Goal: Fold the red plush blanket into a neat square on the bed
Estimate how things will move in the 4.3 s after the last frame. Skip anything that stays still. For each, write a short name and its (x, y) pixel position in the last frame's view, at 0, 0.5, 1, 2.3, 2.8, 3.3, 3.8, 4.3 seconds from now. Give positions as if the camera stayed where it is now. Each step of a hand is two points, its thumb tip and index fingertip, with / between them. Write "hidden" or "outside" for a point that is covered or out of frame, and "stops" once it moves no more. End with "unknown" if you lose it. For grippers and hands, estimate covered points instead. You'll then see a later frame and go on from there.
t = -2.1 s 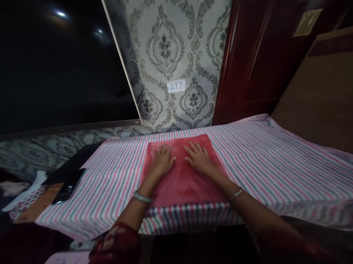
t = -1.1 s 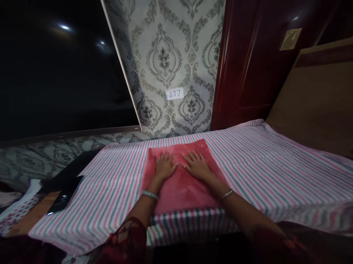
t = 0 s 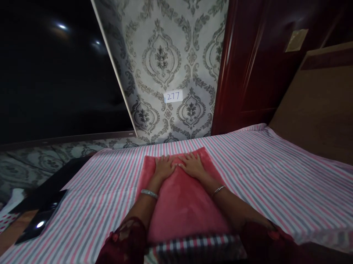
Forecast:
left hand: (175, 163)/(174, 156) (176, 163)/(174, 156) (161, 160)/(156, 157) (181, 192)/(178, 177) (179, 199)/(175, 182) (162, 224)/(160, 202) (140, 219)/(134, 201) (142, 202)/(137, 192)
right hand: (179, 163)/(179, 156) (179, 164)/(180, 157) (183, 161)/(183, 155) (187, 187)/(187, 174) (192, 198)/(191, 182) (211, 223)/(205, 202) (229, 213)/(229, 191) (229, 201)/(230, 184)

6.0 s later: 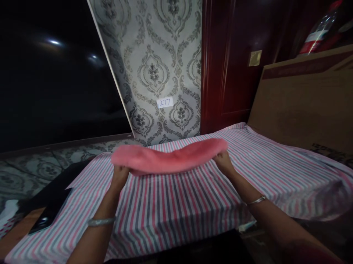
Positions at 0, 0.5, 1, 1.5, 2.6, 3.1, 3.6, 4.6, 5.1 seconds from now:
red plush blanket: (170, 160) (173, 168) (174, 174) (174, 173) (175, 177) (176, 178) (176, 177) stops
left hand: (133, 157)/(135, 154) (144, 151)/(146, 154) (147, 160)/(150, 163) (147, 163)/(146, 164) (147, 172)/(144, 173) (149, 159)/(145, 161) (147, 155)/(145, 151) (145, 179)/(140, 174) unknown
right hand: (207, 151)/(206, 146) (199, 141)/(200, 145) (197, 151)/(195, 154) (197, 154)/(200, 151) (203, 165)/(203, 160) (194, 153)/(193, 153) (192, 150)/(192, 143) (205, 171)/(206, 164) (211, 181)/(211, 177)

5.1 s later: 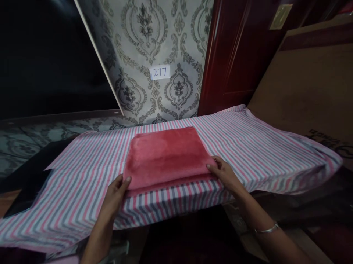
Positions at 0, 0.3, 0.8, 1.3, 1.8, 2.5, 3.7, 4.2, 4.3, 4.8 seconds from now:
right hand: (207, 165)/(206, 161) (210, 167)/(209, 162) (171, 134)/(172, 125) (171, 140)/(175, 136) (172, 140)/(175, 135) (174, 143)/(176, 137) (182, 159)/(181, 149) (189, 160)/(186, 151) (189, 160)/(186, 151) (176, 181)/(173, 168)

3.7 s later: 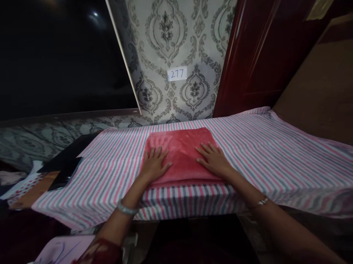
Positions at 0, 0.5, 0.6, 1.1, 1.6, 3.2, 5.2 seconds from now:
red plush blanket: (183, 155) (183, 155) (183, 155) (183, 155) (183, 155) (180, 154) (205, 176)
left hand: (170, 161)/(167, 148) (168, 167)/(167, 154) (168, 166)/(167, 153) (184, 181)/(185, 166) (183, 181)/(184, 167) (142, 178)/(145, 166) (180, 185)/(184, 184)
right hand: (195, 157)/(194, 147) (202, 159)/(199, 150) (202, 159)/(199, 150) (187, 178)/(184, 165) (188, 176)/(185, 167) (223, 175)/(212, 161) (236, 190)/(220, 181)

